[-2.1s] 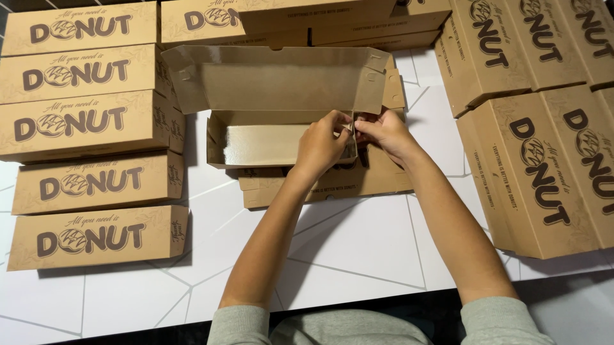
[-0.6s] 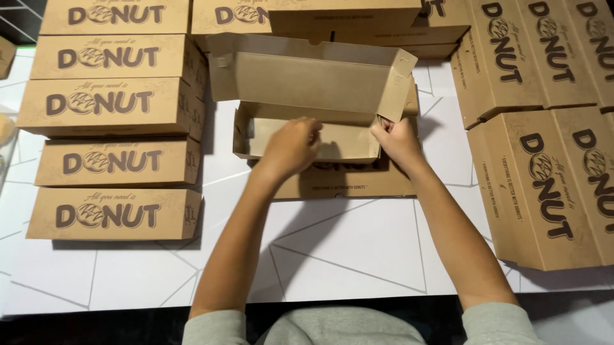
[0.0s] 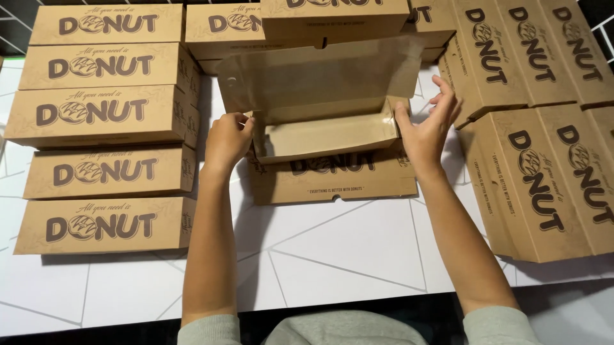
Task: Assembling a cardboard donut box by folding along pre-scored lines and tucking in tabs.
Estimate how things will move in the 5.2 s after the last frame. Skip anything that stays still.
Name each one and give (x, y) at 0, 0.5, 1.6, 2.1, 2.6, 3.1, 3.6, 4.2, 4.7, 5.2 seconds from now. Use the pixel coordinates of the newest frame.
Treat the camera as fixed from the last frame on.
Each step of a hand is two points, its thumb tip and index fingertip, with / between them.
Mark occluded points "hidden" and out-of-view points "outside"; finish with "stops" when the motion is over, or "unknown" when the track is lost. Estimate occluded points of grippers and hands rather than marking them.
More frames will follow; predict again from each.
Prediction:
folded cardboard donut box: (321, 107) (329, 108) (330, 110) (330, 110) (330, 110) (315, 106) (317, 98) (250, 117) stops
left hand: (251, 122)/(248, 124) (260, 126)/(252, 122) (254, 129)/(254, 131) (255, 130)/(257, 137) (264, 129)/(259, 129) (248, 124)/(242, 121) (263, 109)/(251, 107) (325, 118)/(312, 113) (326, 127)/(321, 126) (330, 132)/(325, 130)
right hand: (402, 106)/(434, 80) (282, 134)/(272, 121) (275, 133)/(264, 120) (276, 133)/(262, 121) (276, 133)/(263, 119) (348, 94)/(341, 82) (402, 79)/(409, 63) (347, 137)/(336, 119) (345, 126)/(345, 118) (341, 132)/(340, 128)

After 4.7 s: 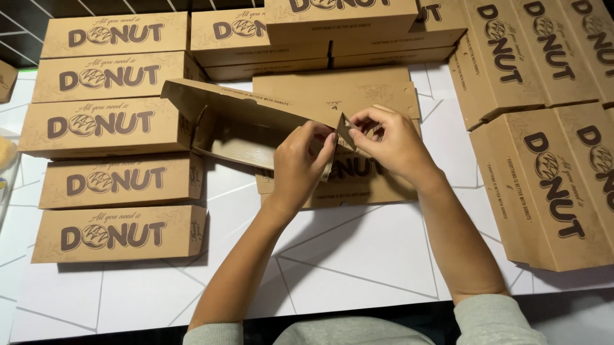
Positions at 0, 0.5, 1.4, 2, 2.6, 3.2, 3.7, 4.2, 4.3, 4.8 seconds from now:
folded cardboard donut box: (254, 129) (257, 129) (255, 121) (260, 118) (323, 131) (348, 118) (400, 119) stops
left hand: (333, 136)/(328, 135) (337, 139)/(331, 138) (335, 137)/(332, 134) (335, 138)/(338, 135) (293, 127)/(304, 112) (267, 127)/(270, 118) (314, 141)/(316, 127) (317, 140)/(320, 132) (317, 140)/(319, 131) (321, 144)/(321, 132)
right hand: (352, 133)/(352, 125) (348, 140)/(347, 135) (348, 137)/(341, 129) (335, 156)/(348, 145) (394, 113)/(398, 109) (401, 92)/(411, 93) (330, 138)/(336, 140) (328, 143)/(332, 131) stops

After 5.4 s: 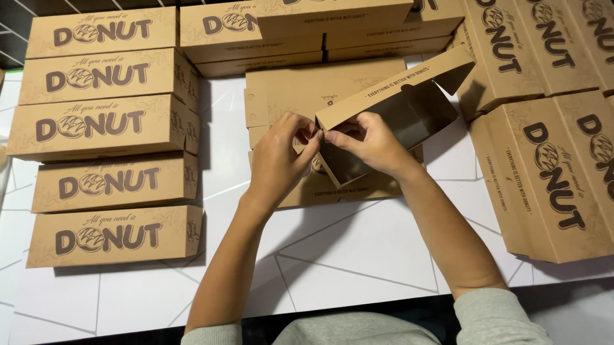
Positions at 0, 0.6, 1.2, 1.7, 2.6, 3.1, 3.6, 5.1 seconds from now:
folded cardboard donut box: (395, 113) (398, 114) (397, 113) (370, 117) (324, 122) (325, 124) (324, 125) (333, 122)
left hand: (319, 135)/(313, 133) (317, 140)/(313, 130) (318, 137)/(307, 125) (289, 128)/(283, 114) (234, 119)/(235, 104) (236, 119)/(239, 107) (236, 119)/(241, 102) (266, 99)/(270, 100)
right hand: (324, 137)/(322, 124) (323, 138)/(324, 123) (323, 134)/(321, 122) (323, 147)/(303, 127) (410, 106)/(402, 71) (408, 107)/(395, 81) (411, 106)/(392, 83) (403, 82)/(384, 95)

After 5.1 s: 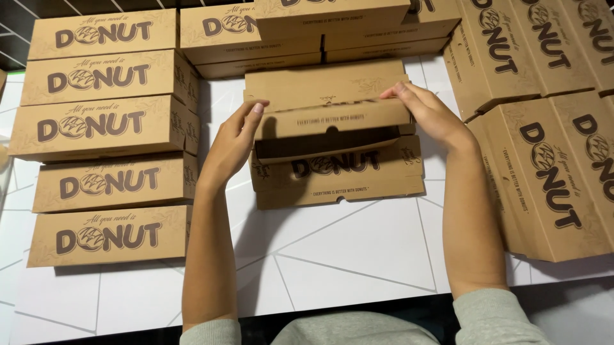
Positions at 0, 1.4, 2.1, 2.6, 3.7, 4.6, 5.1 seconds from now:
folded cardboard donut box: (331, 123) (328, 134) (328, 133) (321, 112) (148, 97) (94, 185) (91, 178)
left hand: (264, 101)/(269, 101) (295, 127)/(274, 102) (280, 121)/(253, 126) (242, 95)/(236, 84) (106, 125)/(109, 125) (149, 217)/(97, 188) (162, 222)/(69, 216)
right hand: (400, 83)/(381, 96) (359, 109)/(367, 88) (364, 100)/(367, 103) (383, 81)/(381, 69) (388, 75)/(367, 71) (373, 92)/(356, 91) (368, 94)/(354, 96)

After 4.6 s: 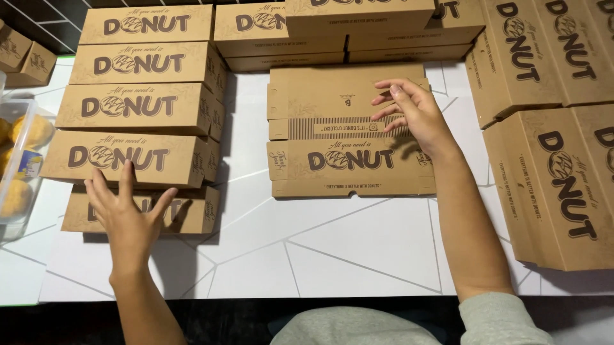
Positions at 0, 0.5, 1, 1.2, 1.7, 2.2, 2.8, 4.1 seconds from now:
flat cardboard box blank: (349, 129) (349, 129) (349, 129) (349, 129) (349, 129) (351, 125) (352, 126) (381, 114)
left hand: (173, 192)/(129, 161) (184, 197)/(103, 183) (206, 217)/(144, 204) (206, 219)/(140, 207) (324, 216)/(323, 187) (329, 198)/(324, 170) (281, 166)/(282, 162) (235, 117)/(238, 125)
right hand: (392, 88)/(376, 88) (387, 90)/(374, 92) (379, 100)/(368, 100) (355, 144)/(355, 128) (358, 200)/(360, 160) (363, 199)/(362, 170) (429, 158)/(426, 156) (525, 119)/(509, 120)

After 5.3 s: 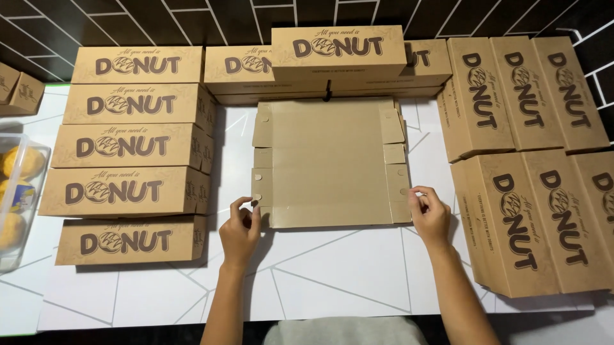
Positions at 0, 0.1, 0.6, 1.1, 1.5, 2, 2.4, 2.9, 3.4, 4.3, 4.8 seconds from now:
flat cardboard box blank: (330, 161) (330, 161) (328, 161) (324, 161) (320, 166) (318, 167) (318, 167) (317, 167) (321, 167) (322, 159) (323, 156)
left hand: (256, 209)/(250, 202) (258, 212)/(252, 205) (254, 212)/(247, 207) (257, 217)/(257, 199) (249, 215)/(248, 198) (243, 212)/(237, 204) (248, 211)/(238, 204) (245, 209)/(242, 217) (264, 221)/(256, 217) (268, 206)/(262, 211) (263, 204)/(263, 203)
right hand: (414, 195)/(412, 195) (409, 198)/(407, 199) (409, 202)/(407, 200) (402, 205)/(402, 202) (396, 210)/(396, 209) (396, 211)/(396, 206) (395, 212)/(395, 207) (396, 211)/(396, 207) (401, 216)/(398, 215) (388, 196)/(395, 202) (394, 194)/(395, 195)

